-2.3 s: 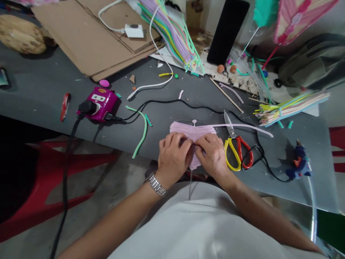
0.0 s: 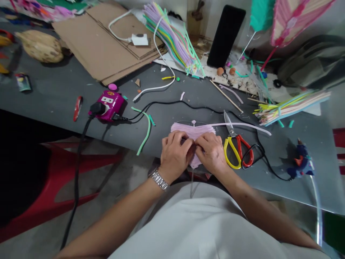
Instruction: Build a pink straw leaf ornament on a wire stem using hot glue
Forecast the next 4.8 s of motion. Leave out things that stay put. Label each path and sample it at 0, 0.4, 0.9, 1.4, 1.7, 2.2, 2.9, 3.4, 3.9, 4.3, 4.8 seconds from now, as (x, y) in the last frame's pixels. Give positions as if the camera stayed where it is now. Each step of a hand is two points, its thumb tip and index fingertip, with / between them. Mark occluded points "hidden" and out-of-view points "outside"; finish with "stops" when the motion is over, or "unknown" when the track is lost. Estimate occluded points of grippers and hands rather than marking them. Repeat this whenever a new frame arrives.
right hand: (200, 144)/(196, 147) (200, 144)/(196, 143) (200, 144)/(195, 144) (200, 144)/(196, 147) (200, 145)/(196, 147) (204, 145)/(200, 143) (217, 144)/(213, 142) (214, 144)/(211, 143) (201, 147)/(196, 146) (201, 146)/(196, 148) (220, 142)/(213, 139)

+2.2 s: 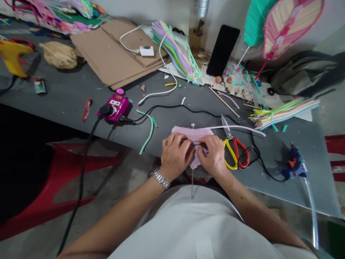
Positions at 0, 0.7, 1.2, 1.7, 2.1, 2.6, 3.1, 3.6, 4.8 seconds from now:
left hand: (193, 148)/(191, 144) (194, 148)/(191, 145) (195, 149)/(192, 146) (195, 148)/(191, 145) (194, 148)/(191, 145) (195, 148)/(192, 146) (195, 148)/(192, 144) (193, 148)/(191, 143) (183, 145)/(181, 138)
right hand: (202, 146)/(199, 145) (215, 146)/(211, 144) (212, 145)/(209, 144) (199, 148)/(195, 148) (199, 148)/(194, 149) (217, 144)/(211, 141) (215, 145)/(210, 144) (201, 147)/(197, 145) (201, 144)/(195, 142)

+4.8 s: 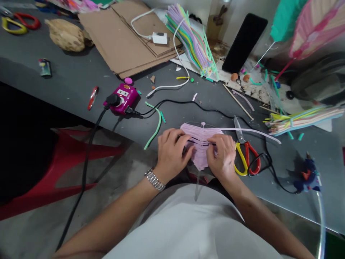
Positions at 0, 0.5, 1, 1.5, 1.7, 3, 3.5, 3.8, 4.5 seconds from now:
left hand: (193, 145)/(190, 138) (203, 146)/(199, 142) (202, 146)/(198, 142) (203, 145)/(199, 142) (203, 146)/(199, 140) (202, 142)/(199, 140) (203, 144)/(199, 138) (202, 143)/(199, 139) (202, 141)/(200, 138)
right hand: (211, 146)/(206, 143) (208, 145)/(203, 144) (208, 145)/(203, 144) (208, 144)/(203, 142) (208, 144)/(203, 143) (207, 143)/(204, 144) (209, 143)/(204, 140) (209, 144)/(204, 140) (208, 139)/(203, 141)

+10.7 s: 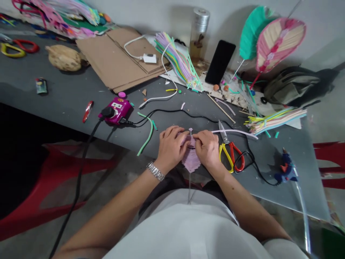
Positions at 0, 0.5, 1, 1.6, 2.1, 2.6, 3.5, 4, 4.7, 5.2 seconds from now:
left hand: (188, 141)/(188, 134) (189, 154)/(190, 148) (191, 152)/(190, 146) stops
right hand: (199, 139)/(193, 138) (198, 149)/(194, 148) (197, 150)/(192, 149) stops

